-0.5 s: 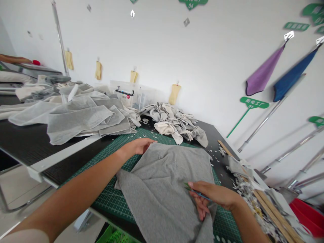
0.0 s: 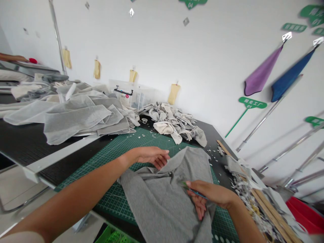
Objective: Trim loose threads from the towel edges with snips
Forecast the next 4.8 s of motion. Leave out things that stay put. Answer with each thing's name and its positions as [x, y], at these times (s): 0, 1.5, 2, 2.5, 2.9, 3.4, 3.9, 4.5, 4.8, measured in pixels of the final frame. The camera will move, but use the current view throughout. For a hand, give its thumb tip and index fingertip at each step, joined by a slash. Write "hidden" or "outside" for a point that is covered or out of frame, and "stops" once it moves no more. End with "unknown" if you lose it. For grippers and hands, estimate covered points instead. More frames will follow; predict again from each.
gray towel: [167, 193] [166, 192] [168, 198] [168, 202] [168, 196] [167, 194] [166, 192] [166, 194] [166, 196]
blue thread snips: [194, 191] [194, 192] [187, 168] [185, 167] [194, 166] [189, 162] [198, 160] [179, 153] [181, 153]
left hand: [169, 153]/[170, 163] [160, 147]/[156, 150] [173, 169]/[179, 168] [171, 165]/[172, 161] [163, 144]/[165, 143] [164, 148]/[163, 151] [165, 144]/[167, 142] [168, 155]/[169, 149] [171, 153]/[171, 152]
right hand: [189, 182]/[194, 198] [187, 183]/[194, 199] [186, 159]/[184, 168] [185, 163]/[192, 169] [190, 163]/[197, 173] [185, 163]/[191, 169] [193, 159]/[193, 158] [172, 154]/[172, 155] [175, 151]/[175, 154]

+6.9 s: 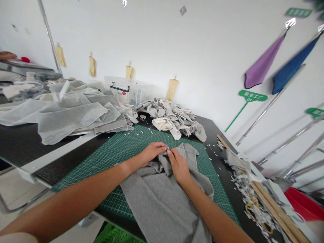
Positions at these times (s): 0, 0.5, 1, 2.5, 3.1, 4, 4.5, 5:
gray towel: [164, 192] [163, 192] [165, 188] [163, 184] stops
blue thread snips: hidden hidden [190, 141] [175, 152] [182, 149] [176, 147] [174, 149] [175, 145]
left hand: [168, 149]/[168, 151] [169, 149]/[168, 151] [155, 134]/[156, 136] [162, 155]/[163, 156] [162, 149]/[166, 146] [160, 146]/[165, 144] [162, 148]/[163, 148] [168, 145]/[168, 146]
right hand: [170, 152]/[169, 158] [171, 151]/[170, 159] [191, 141]/[187, 147] [171, 155]/[169, 157] [177, 151]/[178, 154] [170, 147]/[170, 150] [169, 149]/[168, 152] [172, 147]/[174, 152]

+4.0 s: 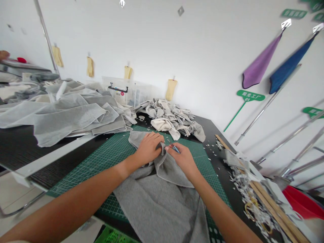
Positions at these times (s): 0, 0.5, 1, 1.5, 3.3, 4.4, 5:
blue thread snips: [175, 148] [173, 150] [174, 146] [178, 146] [172, 149] hidden [180, 152]
left hand: [159, 147]/[163, 145] [161, 149]/[162, 148] [167, 146]/[167, 147] [167, 149]/[168, 147] [166, 144]/[166, 145] [169, 147]/[169, 149] [168, 146]/[168, 147]
right hand: [168, 147]/[169, 151] [168, 150]/[167, 153] [170, 147]/[173, 153] [171, 148]/[173, 150] [172, 147]/[170, 155] [171, 151]/[170, 157] [178, 151]/[181, 155]

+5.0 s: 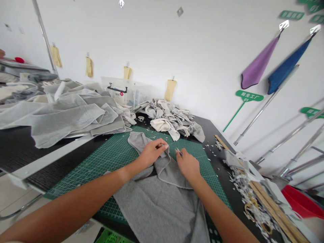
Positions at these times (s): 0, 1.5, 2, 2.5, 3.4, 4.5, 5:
gray towel: [161, 189] [158, 142] [165, 112] [187, 128] [196, 122] [117, 120] [96, 119]
blue thread snips: [180, 153] hidden [182, 162] stops
left hand: [168, 147]/[168, 148] [128, 43]/[128, 46] [96, 12]/[95, 10] [189, 68]/[189, 68] [201, 106]/[201, 94] unknown
right hand: [178, 151]/[181, 156] [206, 150]/[204, 153] [253, 106]/[253, 107] [239, 89]/[234, 93] [206, 108]/[203, 103] [196, 131]/[194, 133] [189, 126]/[189, 128]

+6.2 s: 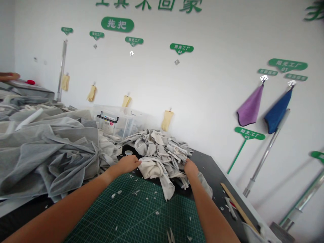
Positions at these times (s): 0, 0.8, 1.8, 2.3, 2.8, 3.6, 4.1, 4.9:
pale gray-white towel: [179, 155] [188, 147] hidden hidden hidden outside outside outside
left hand: [142, 162]/[135, 169] [151, 155]/[145, 162] unknown
right hand: [186, 164]/[185, 163] [210, 123]/[209, 122] unknown

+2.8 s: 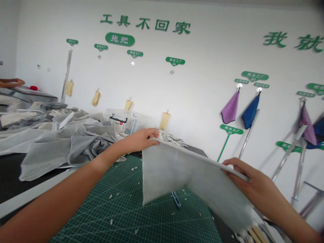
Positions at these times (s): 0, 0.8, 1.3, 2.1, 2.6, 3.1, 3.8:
blue thread snips: [176, 198] hidden hidden hidden [178, 202] [176, 204] [170, 183]
pale gray-white towel: [192, 174] [169, 197] [174, 195] [167, 177] [169, 185] [168, 186] [162, 185]
left hand: [158, 142]/[158, 140] [126, 201]/[130, 198] [149, 165]/[148, 167] [161, 154]/[162, 155] [156, 166]/[156, 167] [153, 167]/[154, 169] [153, 172]/[153, 174]
right hand: [225, 171]/[225, 168] outside [175, 217]/[170, 211] [179, 200]/[181, 196] [179, 201]/[177, 201] [175, 206]/[178, 208] [170, 176]/[169, 182]

